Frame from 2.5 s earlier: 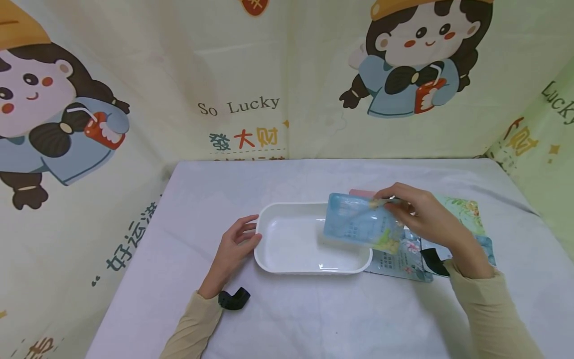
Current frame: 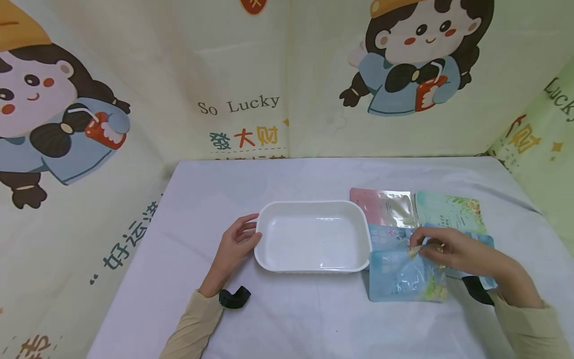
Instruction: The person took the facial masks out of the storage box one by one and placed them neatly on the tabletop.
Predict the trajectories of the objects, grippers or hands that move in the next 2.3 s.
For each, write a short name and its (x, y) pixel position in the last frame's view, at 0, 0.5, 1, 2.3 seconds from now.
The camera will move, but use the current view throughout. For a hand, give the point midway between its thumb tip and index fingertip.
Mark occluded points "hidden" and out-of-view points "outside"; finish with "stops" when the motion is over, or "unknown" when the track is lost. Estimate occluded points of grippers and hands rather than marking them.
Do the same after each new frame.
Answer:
light blue facial mask packet with yellow flowers: (407, 275) (407, 285) (408, 289) (408, 302)
right hand: (420, 253) (418, 263) (420, 266) (415, 259)

